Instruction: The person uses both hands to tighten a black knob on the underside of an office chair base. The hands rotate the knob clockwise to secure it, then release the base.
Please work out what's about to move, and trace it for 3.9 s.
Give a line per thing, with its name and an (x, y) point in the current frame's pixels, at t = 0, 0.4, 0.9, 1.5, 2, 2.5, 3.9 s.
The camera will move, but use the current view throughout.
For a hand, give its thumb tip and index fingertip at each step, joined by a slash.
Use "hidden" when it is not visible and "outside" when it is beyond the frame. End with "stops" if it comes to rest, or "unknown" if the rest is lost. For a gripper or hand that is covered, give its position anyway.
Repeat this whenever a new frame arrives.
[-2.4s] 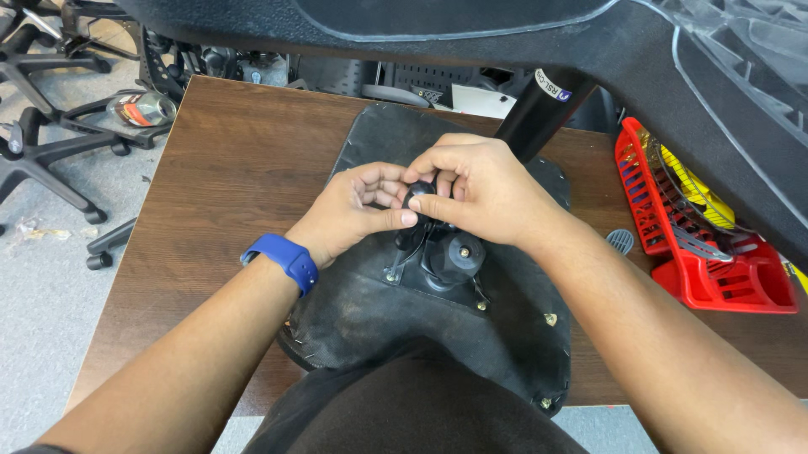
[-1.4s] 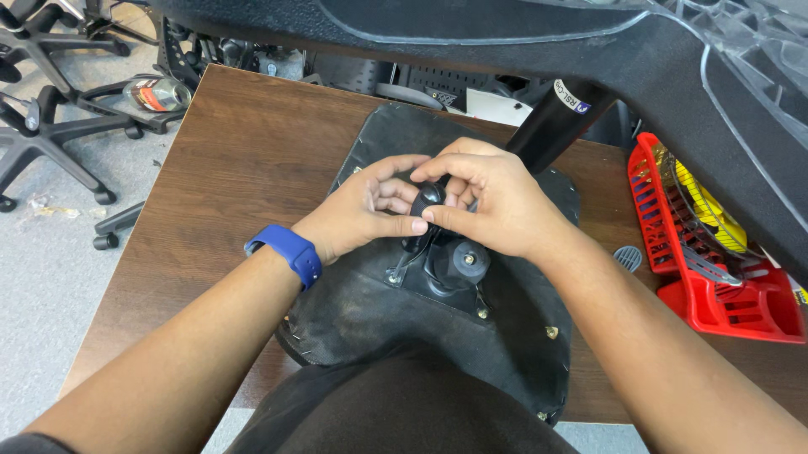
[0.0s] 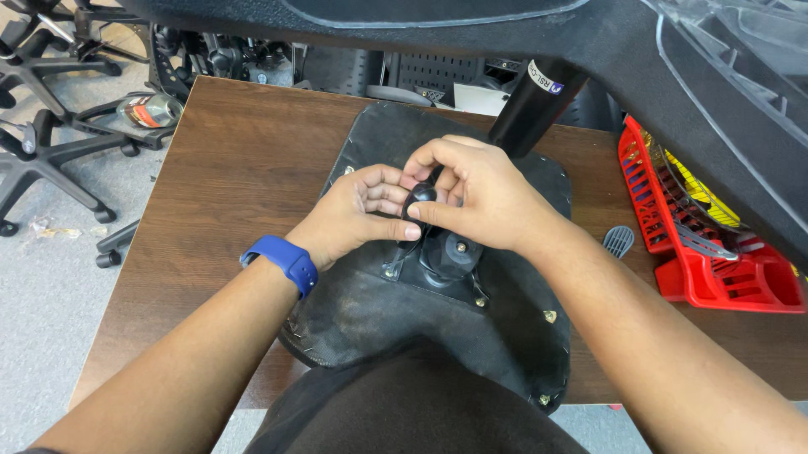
left hand: (415, 233)/(419, 188) (413, 216)/(420, 186) (411, 214)/(415, 183) (409, 210)/(413, 189) (402, 209)/(406, 194) (404, 208)/(417, 207) (417, 230)/(420, 200)

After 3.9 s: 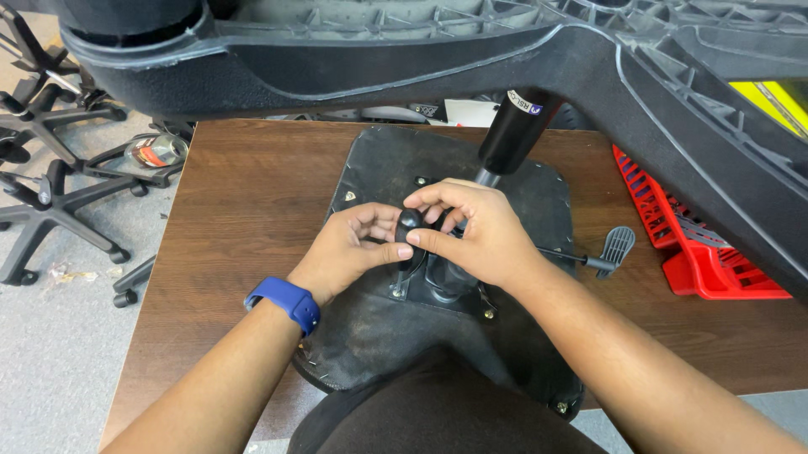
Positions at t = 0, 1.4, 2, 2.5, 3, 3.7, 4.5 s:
black-handled screwdriver: (408, 240) (407, 242) (396, 247) stops
left hand: (409, 253)/(411, 222) (396, 231)/(401, 214) (402, 252)/(397, 211) (402, 251)/(398, 205) (395, 259)/(389, 190) (394, 251)/(395, 217) (395, 245)/(396, 213)
right hand: (414, 236)/(409, 205) (405, 237)/(401, 211) (393, 236)/(397, 215) (393, 238)/(391, 219) (394, 243)/(383, 217) (398, 239)/(384, 217) (405, 230)/(393, 204)

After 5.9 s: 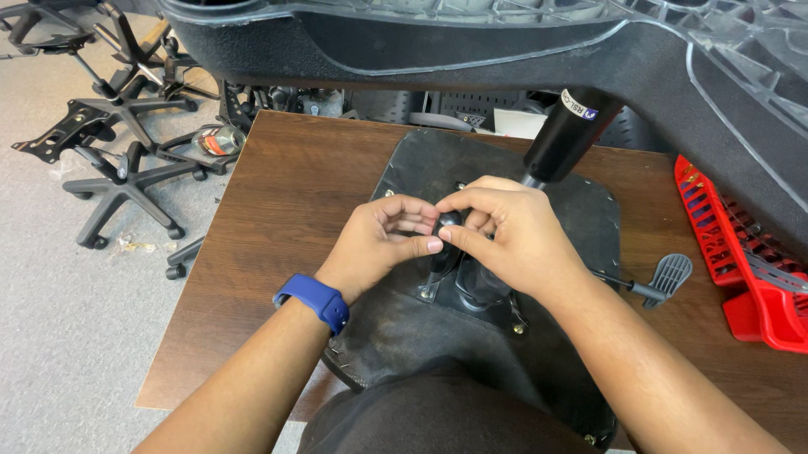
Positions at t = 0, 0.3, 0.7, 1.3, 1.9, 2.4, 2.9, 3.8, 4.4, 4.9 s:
left hand: (438, 246)/(436, 215) (436, 247)/(437, 219) (440, 253)/(438, 211) (441, 231)/(445, 202) stops

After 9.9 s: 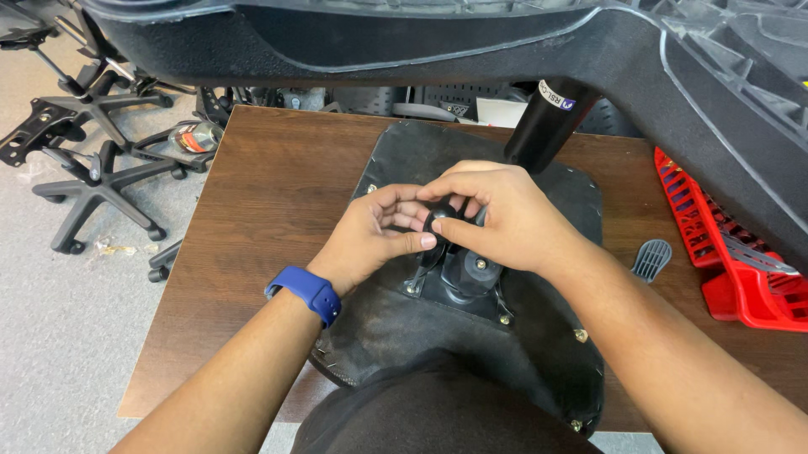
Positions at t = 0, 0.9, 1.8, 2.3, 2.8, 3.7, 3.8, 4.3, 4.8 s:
black-handled screwdriver: (434, 236) (429, 230) (428, 226) (425, 227) (421, 227) (423, 229) (423, 229) (426, 232) (419, 228)
left hand: (434, 242)/(436, 196) (434, 242)/(434, 198) (425, 226)/(424, 200) (429, 238)/(423, 198) (425, 227)/(426, 196) (426, 239)/(426, 189) (427, 234)/(427, 189) (421, 225)/(427, 184) (422, 242)/(419, 192)

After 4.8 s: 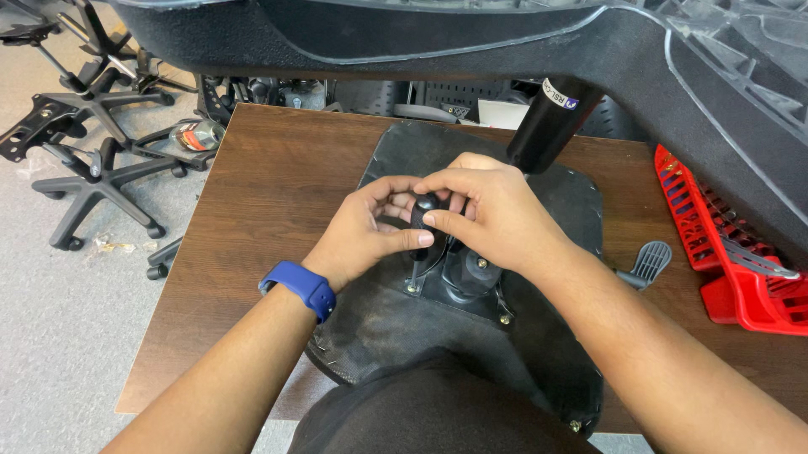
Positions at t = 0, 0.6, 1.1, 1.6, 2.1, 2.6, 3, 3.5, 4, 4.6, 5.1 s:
left hand: (424, 241)/(422, 192) (426, 235)/(426, 187) (425, 230)/(427, 192) (425, 235)/(426, 197) (428, 238)/(426, 209) (420, 228)/(427, 198) (428, 242)/(425, 197) (426, 227)/(436, 203) (431, 241)/(431, 201) (430, 234)/(427, 186) (431, 236)/(429, 191)

